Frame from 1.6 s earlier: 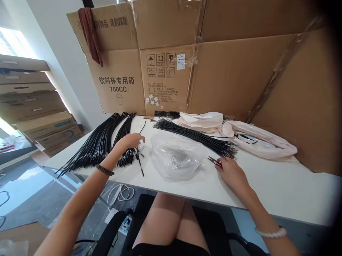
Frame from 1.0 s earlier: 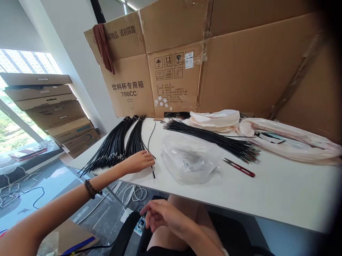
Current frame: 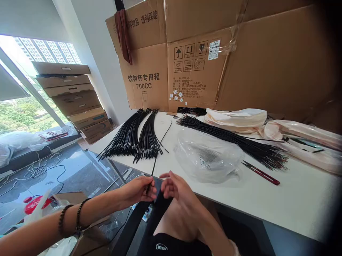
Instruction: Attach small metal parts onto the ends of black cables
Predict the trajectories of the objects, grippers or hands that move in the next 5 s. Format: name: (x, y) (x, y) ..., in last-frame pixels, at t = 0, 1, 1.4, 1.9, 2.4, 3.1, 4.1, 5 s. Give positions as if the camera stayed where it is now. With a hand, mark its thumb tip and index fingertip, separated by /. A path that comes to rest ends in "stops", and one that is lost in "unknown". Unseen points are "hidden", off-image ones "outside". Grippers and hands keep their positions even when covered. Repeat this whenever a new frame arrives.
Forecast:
black cable: (159, 149) (159, 143) (161, 145) (166, 143) (166, 143) (161, 144) (179, 152) (177, 150)
short black cable sheath piece: (148, 189) (167, 200) (182, 209) (198, 212) hidden hidden hidden hidden
left hand: (158, 175)/(155, 184) (170, 192)/(166, 214) (189, 204)/(194, 234) (204, 216)/(209, 197) (193, 209)/(202, 200) (150, 158)/(156, 152) (182, 189)/(183, 180) (183, 188)/(181, 178)
right hand: (164, 167)/(158, 178) (161, 122)/(159, 125) (155, 127)/(157, 126) (208, 216)/(201, 211) outside (218, 206)/(206, 194) (180, 189)/(182, 185) (185, 183)/(180, 181)

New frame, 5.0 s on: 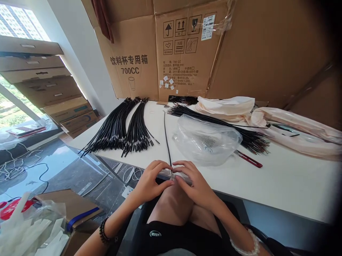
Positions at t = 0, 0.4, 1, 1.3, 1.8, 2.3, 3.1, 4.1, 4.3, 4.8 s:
left hand: (175, 180)/(172, 170) (169, 177)/(170, 170) (169, 172)/(170, 169) (168, 169)/(168, 167) (167, 164)/(167, 164) (167, 160)/(167, 160) (171, 159)/(169, 162) (173, 162)/(172, 170) (171, 164)/(171, 171) (172, 170)/(170, 177)
right hand: (177, 176)/(171, 173) (175, 174)/(172, 176) (174, 171)/(171, 166) (173, 168)/(167, 167) (171, 162)/(170, 165) (171, 158)/(170, 161) (170, 159)/(171, 168) (175, 164)/(175, 170) (175, 165)/(175, 172) (176, 168)/(177, 170)

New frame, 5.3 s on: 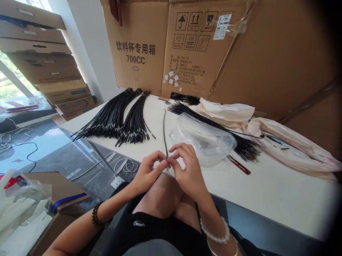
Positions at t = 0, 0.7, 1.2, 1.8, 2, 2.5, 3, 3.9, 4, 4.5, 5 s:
black cable: (165, 139) (162, 139) (162, 139) (160, 139) (155, 141) (154, 141) (155, 139) (153, 138) (153, 138) (157, 137) (158, 138)
left hand: (166, 159)/(168, 164) (163, 158)/(163, 163) (164, 158)/(163, 163) (164, 162)/(163, 167) (164, 162)/(163, 168) (163, 159)/(162, 164) (164, 156)/(163, 162) (168, 151)/(165, 161) (168, 151)/(165, 162) (159, 148)/(160, 164) (163, 151)/(160, 164)
right hand: (170, 158)/(173, 164) (168, 160)/(168, 164) (172, 159)/(171, 154) (167, 156)/(163, 160) (169, 155)/(164, 157) (170, 153)/(166, 158) (170, 151)/(167, 155) (169, 148)/(165, 150) (168, 148)/(165, 151) (166, 149)/(162, 151) (171, 154)/(169, 152)

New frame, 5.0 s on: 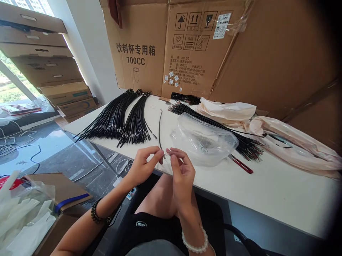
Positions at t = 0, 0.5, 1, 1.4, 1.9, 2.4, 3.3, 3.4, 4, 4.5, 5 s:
right hand: (172, 153)/(170, 152) (165, 157)/(166, 160) (167, 162)/(169, 164) (167, 160)/(167, 161) (168, 158)/(169, 162) (165, 160)/(167, 162) (167, 159)/(168, 161) (167, 159)/(167, 161) (166, 159)/(167, 162) (172, 159)/(173, 163) (176, 157)/(178, 160)

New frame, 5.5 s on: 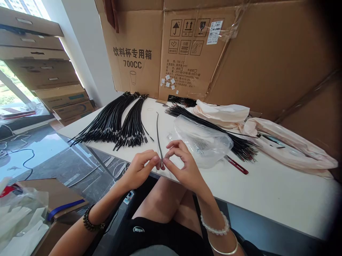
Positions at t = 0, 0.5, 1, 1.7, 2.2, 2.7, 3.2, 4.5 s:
black cable: (159, 142) (165, 158) (156, 157) (150, 137) hidden (153, 69) (166, 75) (168, 80)
red-handled thread snips: (237, 165) (237, 165) (233, 160) (251, 156) (272, 150) (227, 134) (205, 130) (203, 133)
left hand: (157, 156)/(158, 169) (171, 153)/(171, 160) (137, 161)/(160, 168) (154, 139)/(152, 142) unknown
right hand: (164, 159)/(167, 162) (203, 150)/(201, 154) (229, 159)/(232, 155) unknown

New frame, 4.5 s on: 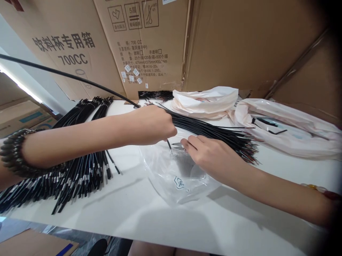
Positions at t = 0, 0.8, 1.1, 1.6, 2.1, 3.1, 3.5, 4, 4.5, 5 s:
black cable: (88, 82) (117, 87) (131, 88) (136, 89) (139, 79) (136, 79) (136, 78) (132, 77) (109, 78) (89, 74)
red-handled thread snips: (182, 146) (181, 147) (179, 149) (182, 147) (179, 151) (179, 151) (178, 150) (178, 148) (179, 147) (174, 149)
left hand: (158, 128)/(155, 139) (162, 132)/(154, 137) (163, 131)/(155, 139) (161, 130)/(156, 140) (164, 132)/(156, 140) (165, 134)/(156, 141) (164, 134)/(154, 141) (163, 134)/(154, 141) (161, 139)/(149, 142) (156, 142)/(146, 144)
right hand: (199, 146)/(186, 143) (197, 144)/(186, 145) (195, 147)/(185, 148) (200, 146)/(189, 146) (192, 149)/(187, 151) (195, 148)/(185, 149) (196, 147)/(184, 147) (191, 146)/(185, 148) (194, 145)/(183, 143) (186, 147)/(177, 146)

